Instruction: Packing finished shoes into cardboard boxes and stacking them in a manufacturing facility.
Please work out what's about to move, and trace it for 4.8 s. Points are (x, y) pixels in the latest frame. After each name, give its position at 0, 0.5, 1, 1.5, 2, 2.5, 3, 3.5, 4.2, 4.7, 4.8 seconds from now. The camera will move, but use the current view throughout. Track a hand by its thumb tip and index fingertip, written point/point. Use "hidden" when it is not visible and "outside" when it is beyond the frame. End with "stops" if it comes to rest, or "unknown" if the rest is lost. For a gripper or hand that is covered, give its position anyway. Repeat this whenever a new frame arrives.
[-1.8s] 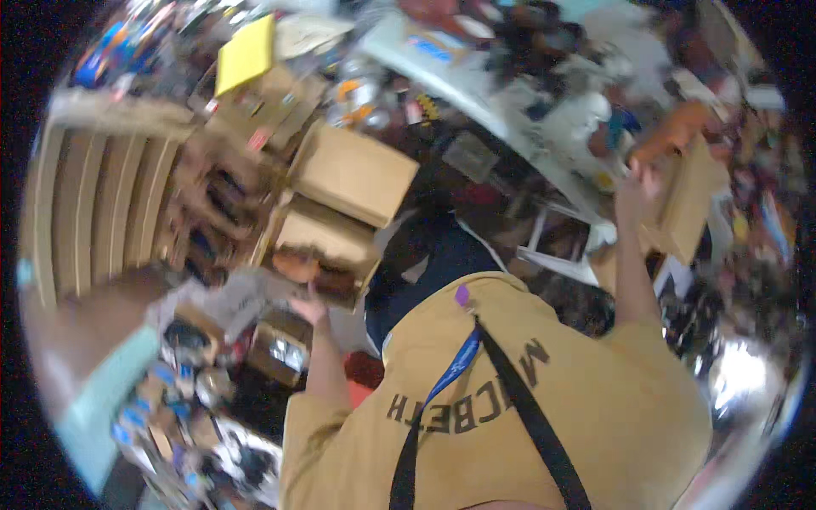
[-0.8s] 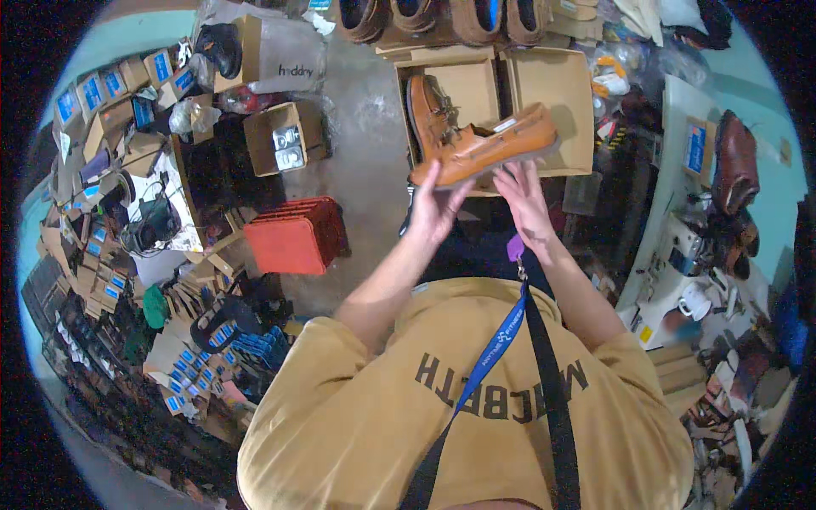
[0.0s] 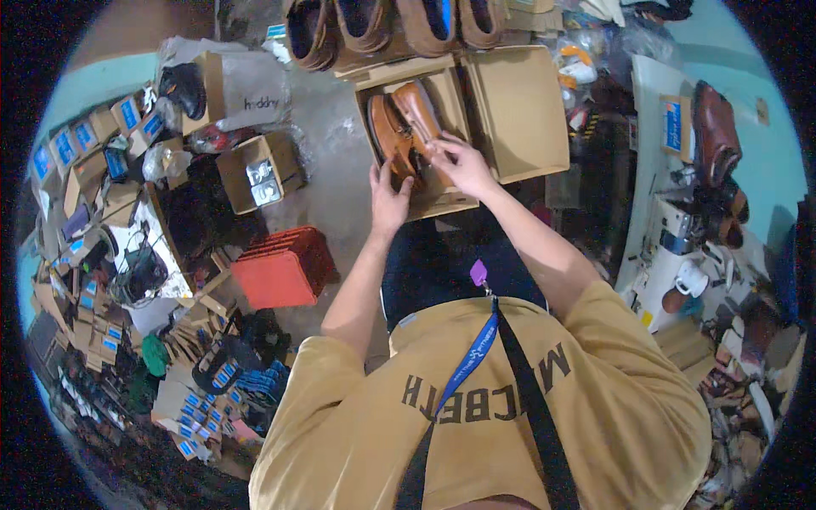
cardboard shoe box: (418, 144) (423, 138) (421, 140) (413, 146) (420, 144) (424, 136) (436, 150) (659, 255) (663, 379) (677, 379) (686, 395)
cardboard shoe box lid: (520, 112) (527, 108) (569, 176) (413, 142) (419, 141) (422, 133) (430, 151) (668, 249) (677, 396) (686, 396) (694, 405)
left hand: (409, 179)/(391, 156) (411, 182)/(388, 158) (466, 192)/(458, 168) (384, 141)/(366, 137) (396, 192)/(392, 192) (399, 201)/(396, 196) (400, 202)/(396, 185) (586, 289)/(598, 243) (576, 274)/(603, 244) (571, 264)/(592, 238) (579, 271)/(593, 239)
right hand: (442, 155)/(438, 139) (503, 166)/(509, 164) (624, 272)/(621, 257) (474, 173)/(478, 168) (476, 187)/(483, 184) (468, 189)/(471, 185) (461, 210)/(463, 185) (619, 334)/(630, 306) (646, 426)/(641, 420) (649, 423)/(651, 425) (661, 425)/(666, 426)

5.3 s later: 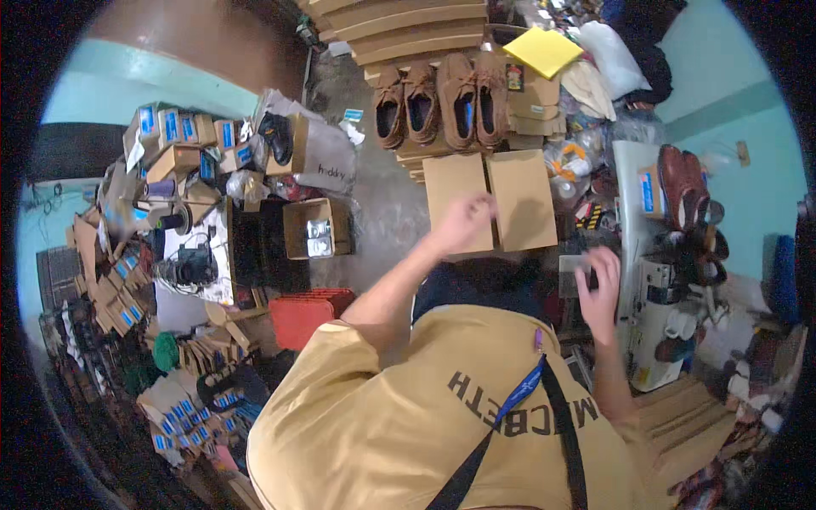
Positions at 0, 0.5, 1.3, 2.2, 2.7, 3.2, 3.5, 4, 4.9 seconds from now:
pair of brown suede shoes: (405, 107) (401, 106) (548, 158) (705, 191) (702, 206) (699, 193) stops
brown suede loafer: (458, 101) (451, 100) (516, 201) (505, 207) (505, 207) (505, 207) (507, 201) (554, 159) (459, 116)
brown suede loafer: (491, 99) (485, 88) (542, 197) (570, 218) (570, 218) (570, 218) (542, 189) (562, 132) (469, 96)
left hand: (492, 209)/(489, 200) (406, 121)/(386, 113) (525, 180)/(520, 171) (697, 187)/(703, 175) (696, 199)/(700, 180) (587, 219)/(588, 208) (456, 260)/(452, 255) (449, 250)/(439, 251) (438, 255)/(427, 258)
right hand: (580, 267)/(586, 255) (470, 108)/(483, 101) (516, 225)/(526, 214) (536, 298)/(544, 292) (532, 300)/(539, 294) (550, 262)/(555, 256) (516, 224)/(529, 214) (568, 186)/(573, 169) (490, 232)/(503, 221)

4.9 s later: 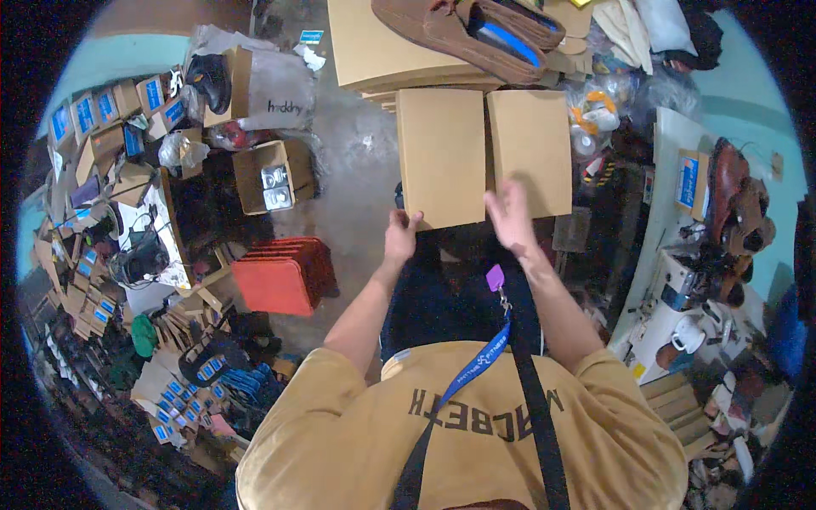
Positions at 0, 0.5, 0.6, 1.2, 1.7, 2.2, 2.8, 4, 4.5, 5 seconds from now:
brown suede loafer: (459, 36) (459, 36) (459, 36) (459, 36) (459, 36) (465, 104) (436, 164) (421, 153) stops
brown suede loafer: (516, 18) (516, 18) (516, 18) (516, 18) (516, 18) (516, 18) (516, 18) (472, 167) (455, 157) (455, 157)
cardboard shoe box lid: (442, 157) (483, 154) (496, 159) (541, 163) (523, 155) (523, 155) (523, 155) (523, 155) (523, 155) (537, 158)
left hand: (421, 213)/(407, 213) (486, 252)/(483, 236) (493, 264)/(491, 247) (415, 184)/(405, 175) (417, 216)/(408, 207) (429, 210)/(421, 202) (434, 201)/(423, 188) (427, 186)/(437, 174) (432, 193)/(433, 188) (429, 196)/(423, 181)
right hand: (492, 195)/(508, 178) (473, 216)/(506, 178) (477, 223)/(511, 182) (574, 199)/(579, 185) (519, 81)/(525, 46) (501, 174)/(513, 163) (448, 200)/(449, 190) (497, 125)/(515, 93) (479, 134)/(488, 109) (572, 178)/(579, 174)

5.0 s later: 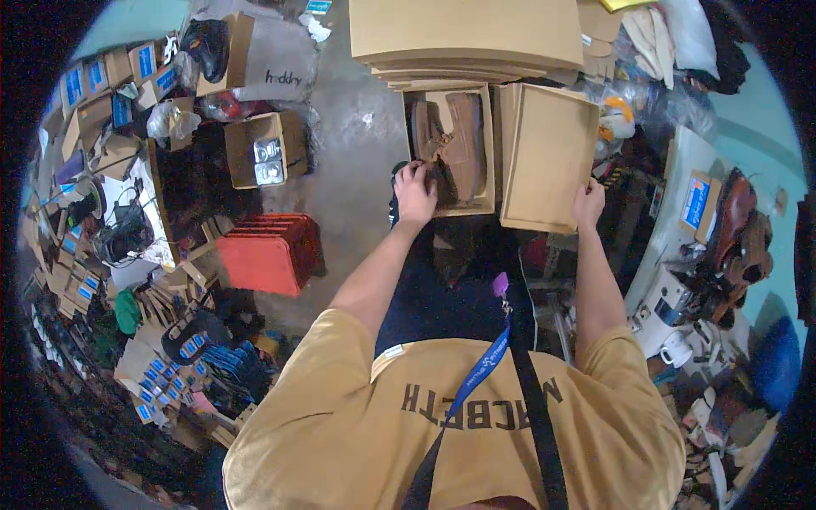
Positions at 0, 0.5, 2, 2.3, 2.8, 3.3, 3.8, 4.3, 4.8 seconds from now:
cardboard shoe box: (450, 150) (448, 125) (444, 147) (445, 140) (440, 152) (443, 203) (553, 250) (572, 270) (495, 229)
cardboard shoe box lid: (549, 158) (463, 195) (445, 144) (452, 136) (451, 151) (461, 214) (566, 253) (584, 272) (521, 235)
closed cardboard shoe box: hidden (543, 152) (543, 152) (543, 152) (543, 152) (543, 152) (520, 127) (510, 140) (521, 135)
left hand: (431, 184)/(426, 167) (418, 186)/(444, 188) (416, 140)/(407, 138) (425, 189)/(420, 186) (398, 197)/(399, 194) (390, 274)/(381, 222) (507, 176)/(484, 167) (496, 180)/(478, 171) (456, 225)/(449, 204)
right hand: (579, 180)/(585, 177) (471, 219)/(453, 221) (479, 153)/(493, 153) (483, 189)/(487, 190) (454, 211)/(455, 205) (490, 230)/(492, 188) (570, 289)/(567, 269) (582, 311)/(568, 292) (523, 263)/(541, 225)

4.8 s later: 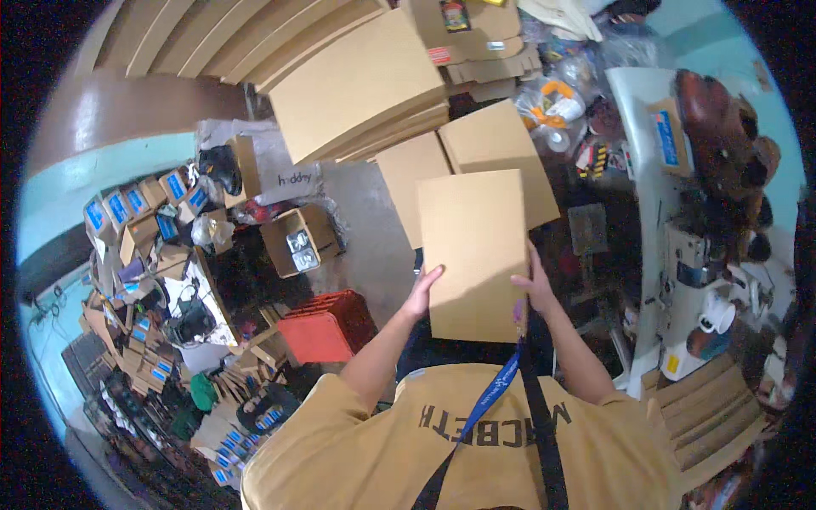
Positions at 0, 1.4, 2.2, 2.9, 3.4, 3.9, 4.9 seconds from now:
cardboard shoe box: (474, 256) (443, 255) (483, 247) (405, 271) (385, 279) (384, 277) (388, 259)
cardboard shoe box lid: (474, 254) (435, 248) (487, 230) (398, 259) (377, 269) (375, 269) (378, 251)
closed cardboard shoe box: (504, 150) (504, 150) (504, 150) (496, 166) (503, 201) (500, 211) hidden
left hand: (439, 264)/(438, 248) (384, 243)/(407, 240) (427, 222)/(447, 221) (365, 296)/(383, 292) (353, 313)/(367, 309) (349, 318)/(363, 311) (376, 285)/(390, 272)
right hand: (512, 279)/(526, 238) (469, 263)/(482, 224) (526, 262)/(499, 249) (546, 211)/(562, 219) (531, 244)/(540, 242) (525, 231)/(520, 230) unknown

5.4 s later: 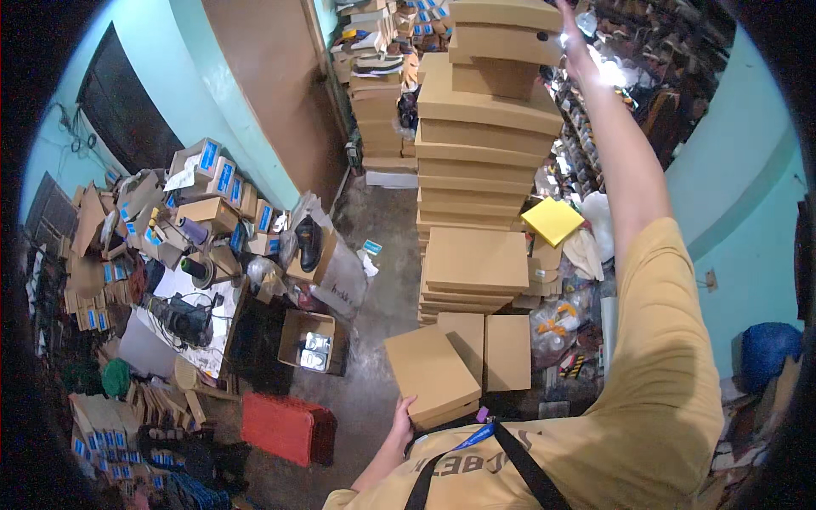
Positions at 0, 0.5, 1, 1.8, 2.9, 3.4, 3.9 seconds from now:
cardboard shoe box: outside outside outside outside outside (653, 482) (528, 368)
cardboard shoe box lid: outside outside outside outside outside (653, 478) (531, 367)
cardboard shoe box: (433, 380) (435, 376) (451, 377) (467, 350) stops
cardboard shoe box lid: (431, 371) (434, 368) (450, 375) (466, 349) stops
left hand: (415, 395)/(415, 388) (407, 399)/(411, 398) (421, 406)/(418, 398) (424, 384)/(437, 364) outside (590, 507)/(615, 462) (501, 389)/(488, 384)

